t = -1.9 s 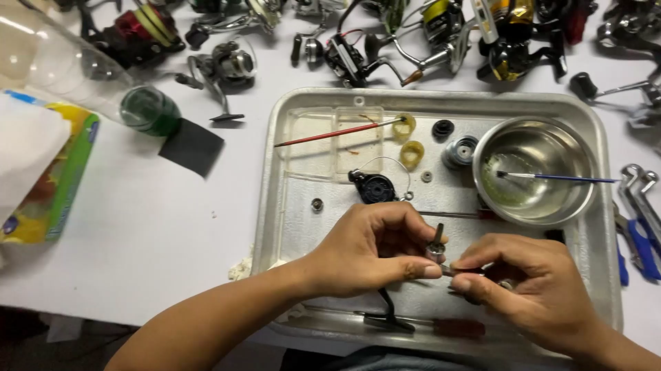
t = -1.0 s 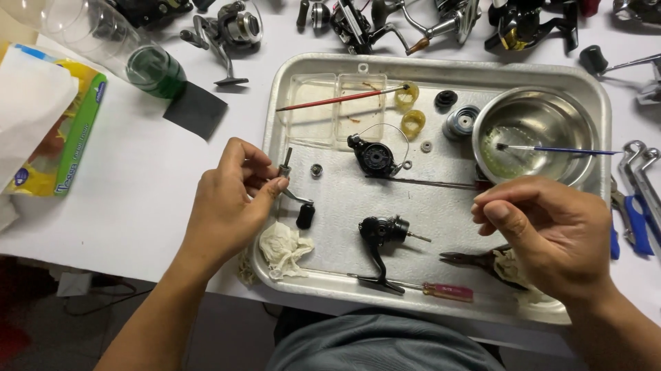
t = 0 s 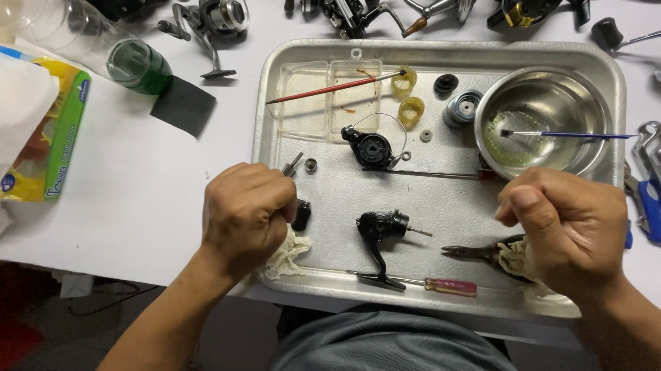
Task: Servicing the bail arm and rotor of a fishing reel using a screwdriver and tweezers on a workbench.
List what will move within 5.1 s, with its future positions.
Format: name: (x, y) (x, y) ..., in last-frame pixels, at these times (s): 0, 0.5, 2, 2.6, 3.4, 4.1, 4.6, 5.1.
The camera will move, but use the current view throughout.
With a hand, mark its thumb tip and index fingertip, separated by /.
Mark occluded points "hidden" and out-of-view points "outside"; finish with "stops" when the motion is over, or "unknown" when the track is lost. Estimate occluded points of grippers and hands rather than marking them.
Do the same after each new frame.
black fishing reel body with shaft: (380, 230) (395, 227) (433, 186) (431, 191) (427, 193) (454, 182) (428, 140) (316, 102)
left hand: (267, 201)/(281, 221) (392, 255)/(402, 208) (397, 199)/(392, 186) (398, 202)/(393, 187) (391, 195)/(391, 186) (397, 191)/(427, 196) (358, 171)/(398, 174) (291, 144)/(335, 133)
right hand: (521, 187)/(504, 223) (504, 191)/(486, 194) (481, 200)/(472, 158) (475, 200)/(467, 159) (474, 196)/(467, 155) (484, 188)/(474, 153) (489, 209)/(482, 193) (433, 280)/(455, 283)

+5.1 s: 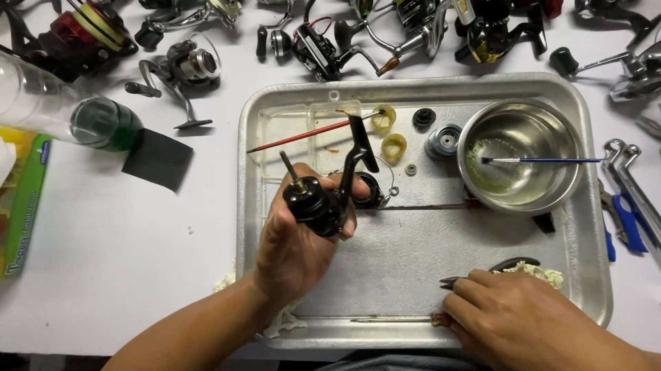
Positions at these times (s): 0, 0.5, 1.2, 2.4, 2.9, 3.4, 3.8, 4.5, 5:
black fishing reel body with shaft: (320, 206) (312, 199) (312, 202) (357, 219) (361, 220) (365, 219) (366, 218) (370, 220) (370, 223)
long screwdriver with clear and red handle: (442, 207) (442, 207) (429, 231) (482, 268) (480, 267) (484, 265) stops
small screwdriver with pink handle: (417, 319) (421, 302) stops
left hand: (286, 216)/(328, 191) (275, 202)/(305, 182) (283, 208)/(298, 195) (335, 219)/(380, 223) (345, 221)/(382, 228) (351, 220)/(384, 225) (351, 216)/(386, 226) (352, 219)/(387, 235) (352, 222)/(389, 239)
right hand: (438, 317)/(460, 317) (446, 301)/(460, 287) (468, 224)/(463, 236) (553, 297)/(523, 272) (539, 293)/(504, 269) (545, 285)/(505, 274) (542, 285)/(505, 268) (538, 286)/(506, 261) (528, 288)/(512, 256)

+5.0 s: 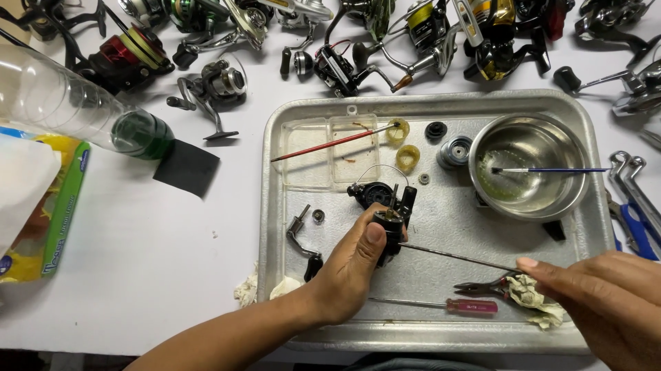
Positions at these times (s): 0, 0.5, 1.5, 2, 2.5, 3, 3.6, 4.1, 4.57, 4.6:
black fishing reel body with shaft: (389, 227) (388, 227) (349, 220) (363, 224) (364, 233) stops
long screwdriver with clear and red handle: (500, 267) (497, 264) (462, 255) stops
small screwdriver with pink handle: (433, 304) (433, 304) (433, 304) (435, 306) (479, 261) (470, 274) (467, 273) (466, 278) stops
left hand: (374, 224)/(406, 243) (374, 221)/(406, 239) (331, 219)/(359, 208) (351, 220)/(363, 219) (348, 222)/(363, 224) (339, 216)/(381, 231) (335, 214)/(380, 240) (342, 216)/(383, 237) (340, 217)/(379, 247) (341, 217)/(379, 248)
right hand: (540, 292)/(523, 260) (543, 280)/(527, 258) (478, 260)/(480, 251) (456, 314)/(458, 302) (523, 272)/(502, 260) (506, 283)/(491, 280) (495, 282)/(483, 275) (489, 287)/(483, 294) (486, 296)/(484, 300) (486, 298)/(480, 298)

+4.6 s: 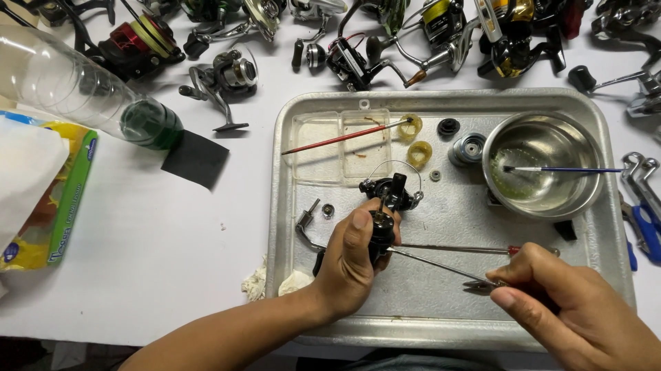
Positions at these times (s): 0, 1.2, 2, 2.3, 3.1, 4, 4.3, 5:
small screwdriver with pink handle: (479, 277) (478, 278) (468, 269) (481, 272) (484, 255) (490, 248) stops
left hand: (361, 209)/(396, 242) (364, 212)/(394, 247) (364, 202)/(399, 243) (364, 205)/(402, 244) (362, 202)/(399, 239) (378, 216)/(398, 239) (381, 215)/(399, 239) (385, 211)/(396, 238)
right hand: (501, 295)/(494, 295) (492, 286)/(461, 285) (486, 288)/(463, 258) (501, 287)/(481, 267) (482, 275)/(497, 252) (491, 264)/(513, 251) (493, 252)/(488, 243) (493, 253)/(487, 246)

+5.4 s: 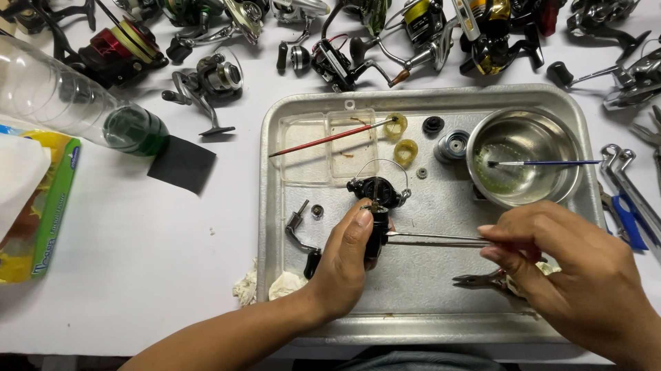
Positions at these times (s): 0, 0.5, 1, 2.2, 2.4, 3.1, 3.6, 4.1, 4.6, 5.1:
black fishing reel body with shaft: (377, 228) (378, 228) (379, 229) (381, 230) (381, 230) (382, 230) (385, 230) (398, 231) (401, 228) (362, 214)
small screwdriver with pink handle: (478, 239) (480, 244) (480, 244) (467, 242) (467, 241) (465, 241) (470, 237) (459, 230) (455, 229) (453, 223)
left hand: (365, 208)/(399, 206) (363, 212)/(370, 195) (368, 210)/(393, 230) (373, 214)/(374, 243) (373, 215)/(374, 241) (374, 215)/(376, 242) (376, 215)/(379, 240) (412, 249)/(404, 228) (420, 249)/(406, 224) (359, 224)/(357, 203)
right hand: (486, 251)/(488, 236) (486, 260)/(484, 241) (478, 265)/(493, 241) (467, 242)/(471, 240) (463, 242)/(472, 237) (454, 246)/(468, 240) (462, 242)/(460, 241) (417, 242)/(414, 236) (420, 238)/(424, 236) (429, 227)/(431, 219)

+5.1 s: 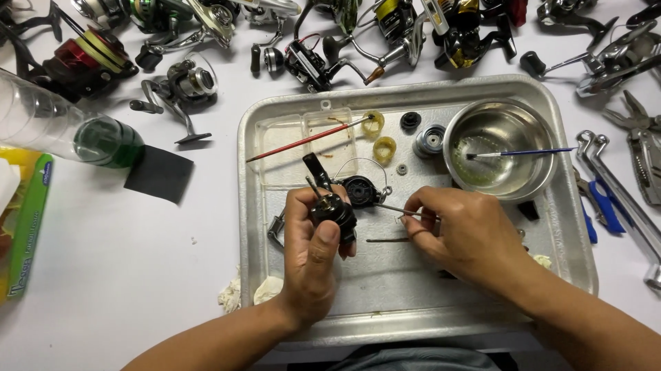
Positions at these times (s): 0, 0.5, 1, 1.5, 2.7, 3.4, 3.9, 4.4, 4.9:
black fishing reel body with shaft: (335, 214) (317, 222) (322, 225) (324, 228) (325, 230) (326, 227) (333, 232) stops
small screwdriver with pink handle: (432, 217) (453, 215) (456, 266) (443, 273) (425, 280) (433, 278) stops
left hand: (331, 224)/(330, 203) (296, 218)/(329, 213) (297, 215)/(337, 217) (303, 215)/(339, 224) (303, 226)/(336, 233) (298, 218)/(355, 222) (298, 216)/(353, 245) (302, 219)/(356, 244) (305, 221)/(357, 246)
right hand: (408, 223)/(411, 215) (453, 230)/(439, 214) (478, 282)/(456, 261) (462, 276)/(442, 282) (437, 294)/(429, 286) (442, 289)/(433, 281) (445, 282)/(426, 273) (446, 284)/(429, 275) (446, 284)/(431, 278)

